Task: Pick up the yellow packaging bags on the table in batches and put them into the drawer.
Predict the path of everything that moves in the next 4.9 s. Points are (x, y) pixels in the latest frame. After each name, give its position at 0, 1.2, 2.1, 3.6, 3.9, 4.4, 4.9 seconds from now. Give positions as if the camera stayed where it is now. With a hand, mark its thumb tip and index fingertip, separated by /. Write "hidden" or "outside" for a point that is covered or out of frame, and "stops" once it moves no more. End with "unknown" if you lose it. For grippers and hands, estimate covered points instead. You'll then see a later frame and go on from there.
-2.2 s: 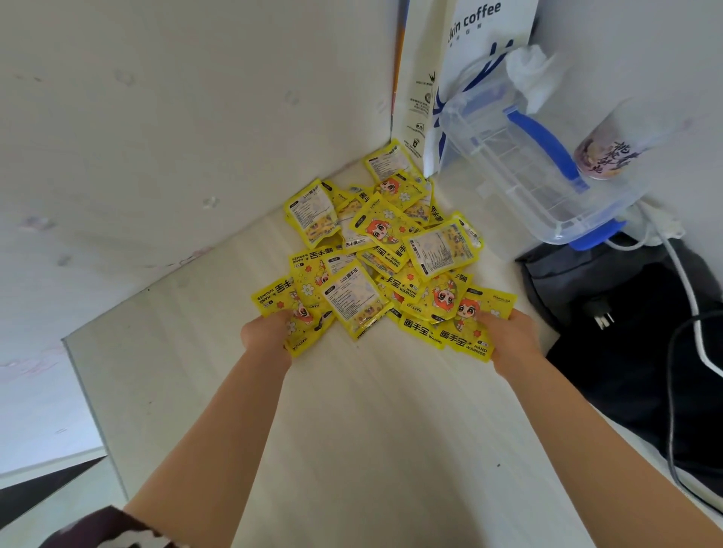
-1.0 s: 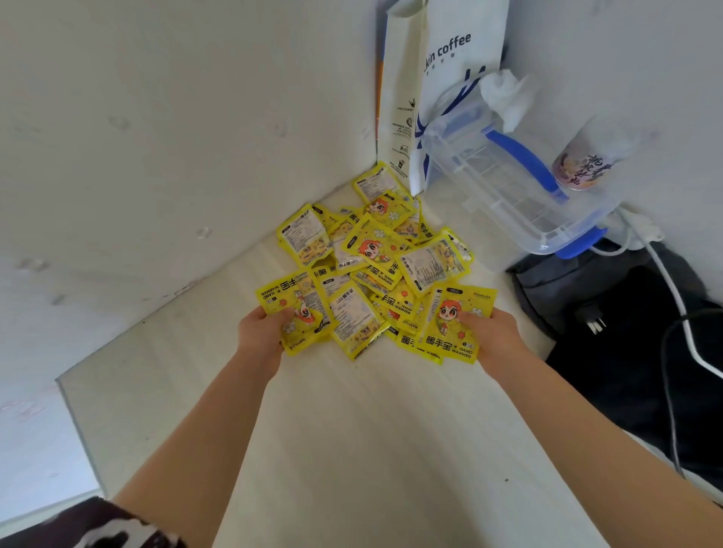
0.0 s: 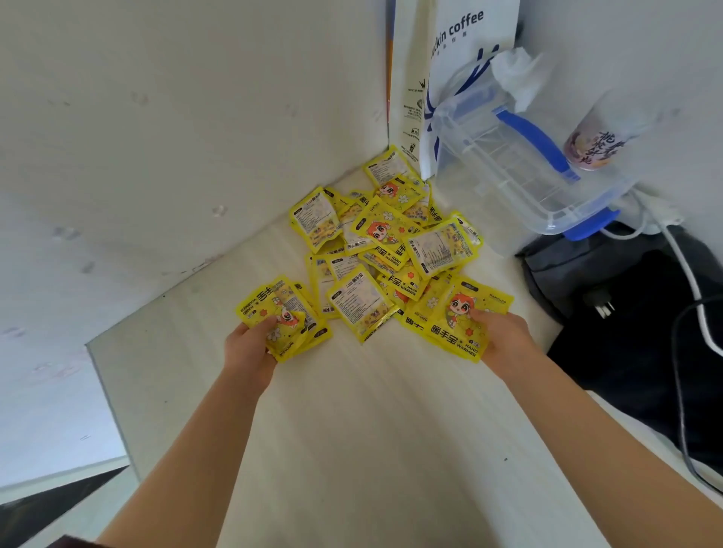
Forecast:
bunch of yellow packets: (282, 319) outside outside outside outside stops
bunch of yellow packets: (464, 318) outside outside outside outside stops
left hand: (279, 324)/(277, 314) outside outside outside outside outside outside
right hand: (463, 316)/(467, 307) outside outside outside outside outside outside

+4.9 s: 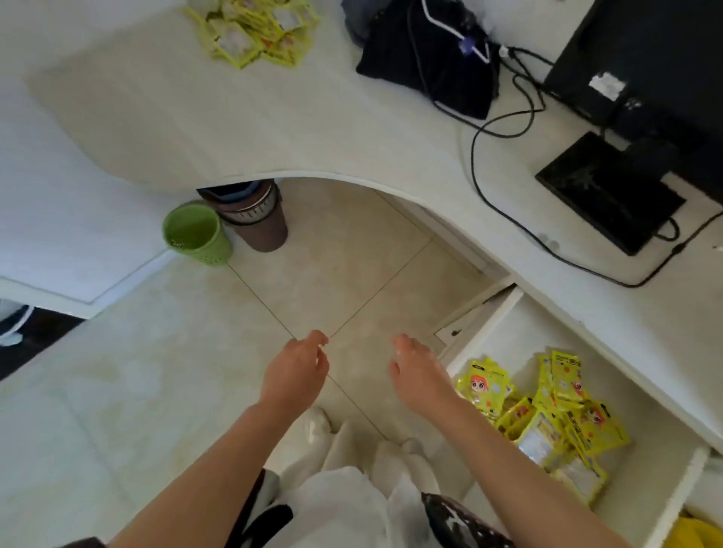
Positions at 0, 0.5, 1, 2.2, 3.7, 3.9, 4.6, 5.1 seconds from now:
bunch of yellow packets: (235, 43) (235, 43) (235, 43) (235, 43) (208, 32) (215, 21) (221, 19) (201, 24)
bunch of yellow packets: (288, 47) (288, 47) (288, 47) (288, 42) (301, 41) (303, 18) stops
left hand: (321, 347)/(326, 337) (204, 252)/(211, 245) (174, 125)/(179, 124) (224, 52)/(222, 56) (213, 35)/(210, 28) (219, 24)/(215, 16) (223, 19)/(221, 13) (202, 25)/(200, 21)
right hand: (396, 358)/(396, 341) (287, 245)/(290, 233) (249, 118)/(249, 110) (292, 42)/(299, 40) (289, 33)/(300, 34) (291, 7)/(302, 14) stops

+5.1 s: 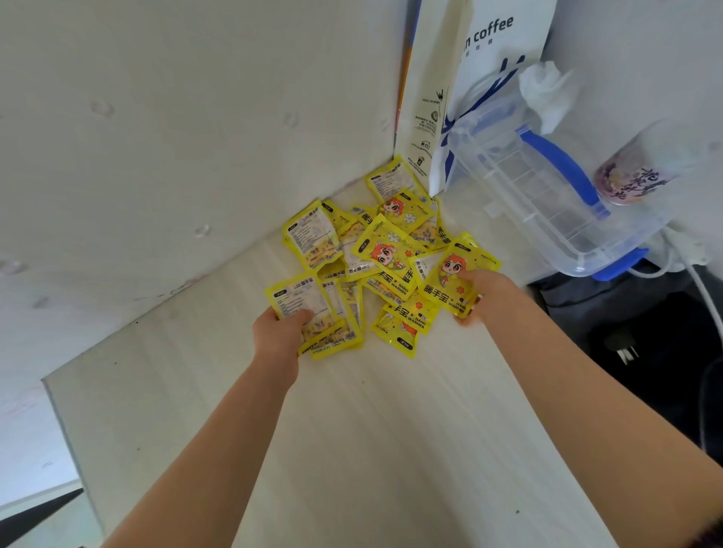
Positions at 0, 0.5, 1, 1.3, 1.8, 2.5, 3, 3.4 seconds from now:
bunch of yellow packets: (310, 311) (314, 323) (322, 331) (330, 335) (331, 336) (327, 436) outside outside
bunch of yellow packets: (459, 278) (451, 308) (439, 305) (439, 312) (447, 333) (463, 453) outside outside
left hand: (313, 315)/(308, 302) (314, 326)/(311, 309) (325, 332)/(320, 321) (334, 338)/(326, 329) (335, 337)/(327, 323) (325, 441)/(327, 419) outside outside
right hand: (449, 276)/(462, 274) (446, 306)/(455, 304) (436, 306)/(442, 301) (436, 311)/(438, 302) (448, 330)/(447, 320) (474, 461)/(467, 440) outside outside

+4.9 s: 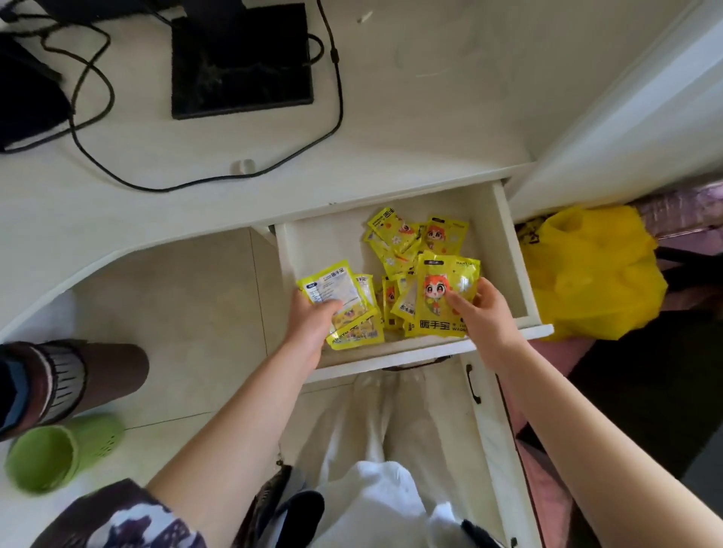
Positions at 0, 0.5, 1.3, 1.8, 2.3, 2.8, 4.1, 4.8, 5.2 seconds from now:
bunch of yellow packets: (341, 303) (339, 265) (342, 266) (342, 266) (342, 266) hidden hidden hidden hidden
bunch of yellow packets: (441, 295) (398, 257) (394, 266) (394, 266) (394, 266) hidden hidden hidden hidden
left hand: (339, 305)/(328, 289) (343, 267)/(334, 258) (336, 302)/(330, 287) (285, 408)/(283, 388) (126, 546)/(124, 521) outside outside outside outside
right hand: (446, 291)/(448, 283) (405, 245)/(415, 231) (434, 274)/(430, 266) (370, 355)/(361, 341) (167, 472)/(162, 456) outside outside outside outside

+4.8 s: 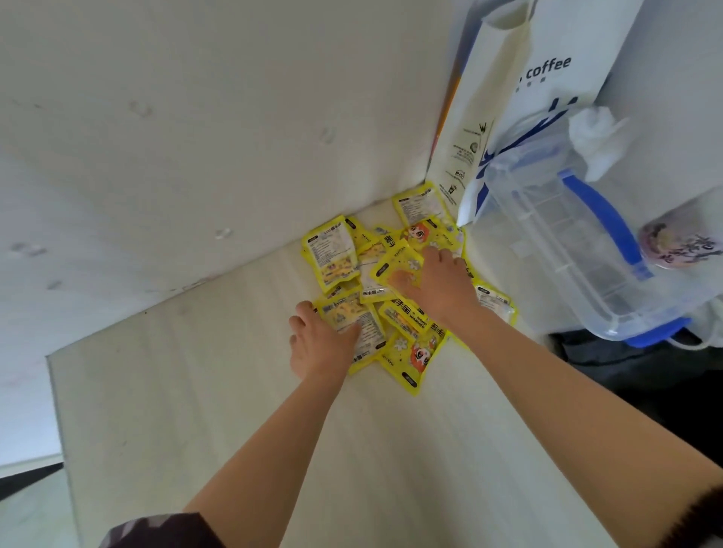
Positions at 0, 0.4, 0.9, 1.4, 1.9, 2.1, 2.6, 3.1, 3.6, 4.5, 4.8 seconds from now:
bunch of yellow packets: (354, 328) (341, 341) (324, 359) (328, 338) (328, 343) (320, 346) (367, 347) (368, 360) (342, 424) outside outside
bunch of yellow packets: (404, 268) (414, 298) (497, 342) (480, 328) (483, 349) (485, 361) (436, 346) (425, 364) (449, 433) outside outside
left hand: (359, 323)/(311, 309) (344, 344)/(307, 330) (319, 365)/(299, 355) (338, 334)/(305, 333) (335, 345)/(302, 330) (324, 350)/(297, 336) (368, 353)/(345, 330) (375, 368)/(350, 345) (346, 428)/(319, 410) outside outside
right hand: (399, 286)/(428, 254) (402, 313)/(431, 282) (485, 326)/(495, 340) (470, 318)/(515, 315) (474, 329)/(488, 339) (485, 345)/(481, 354) (434, 333)/(431, 330) (426, 347)/(421, 342) (448, 410)/(439, 398) outside outside

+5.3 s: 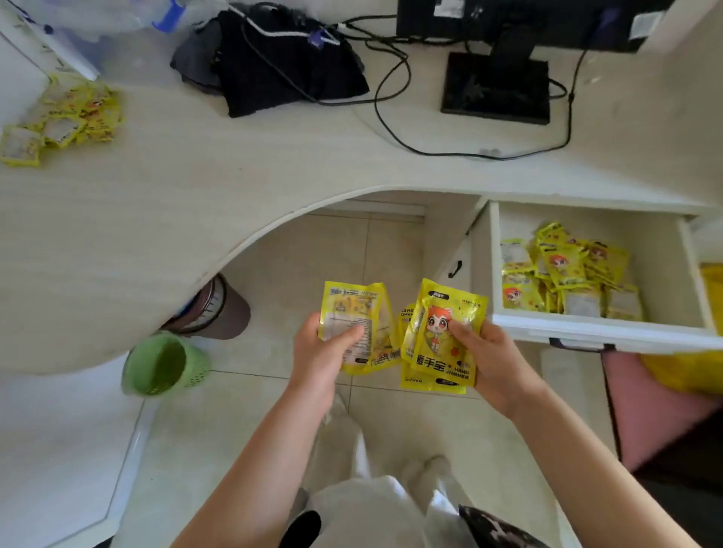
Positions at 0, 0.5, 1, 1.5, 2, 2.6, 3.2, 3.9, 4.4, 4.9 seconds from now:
bunch of yellow packets: (357, 327) (552, 373) (591, 280) (565, 280) (548, 291) (565, 288) hidden hidden hidden hidden
bunch of yellow packets: (443, 337) (683, 414) (716, 283) (692, 269) (643, 287) (663, 287) (715, 291) hidden hidden hidden
left hand: (365, 332)/(353, 318) (564, 381)/(545, 362) (618, 273)/(563, 270) (575, 281)/(557, 275) (557, 293)/(535, 286) (572, 298)/(541, 279) (538, 329)/(526, 318) (285, 412)/(275, 400) (132, 312)/(130, 306) (33, 232)/(34, 227)
right hand: (451, 325)/(437, 323) (668, 394)/(650, 387) (703, 279)/(689, 281) (674, 263)/(668, 266) (628, 285)/(620, 289) (650, 297)/(651, 294) (580, 293)/(563, 279) (351, 340)/(338, 327) (210, 246)/(204, 237) (114, 171)/(115, 165)

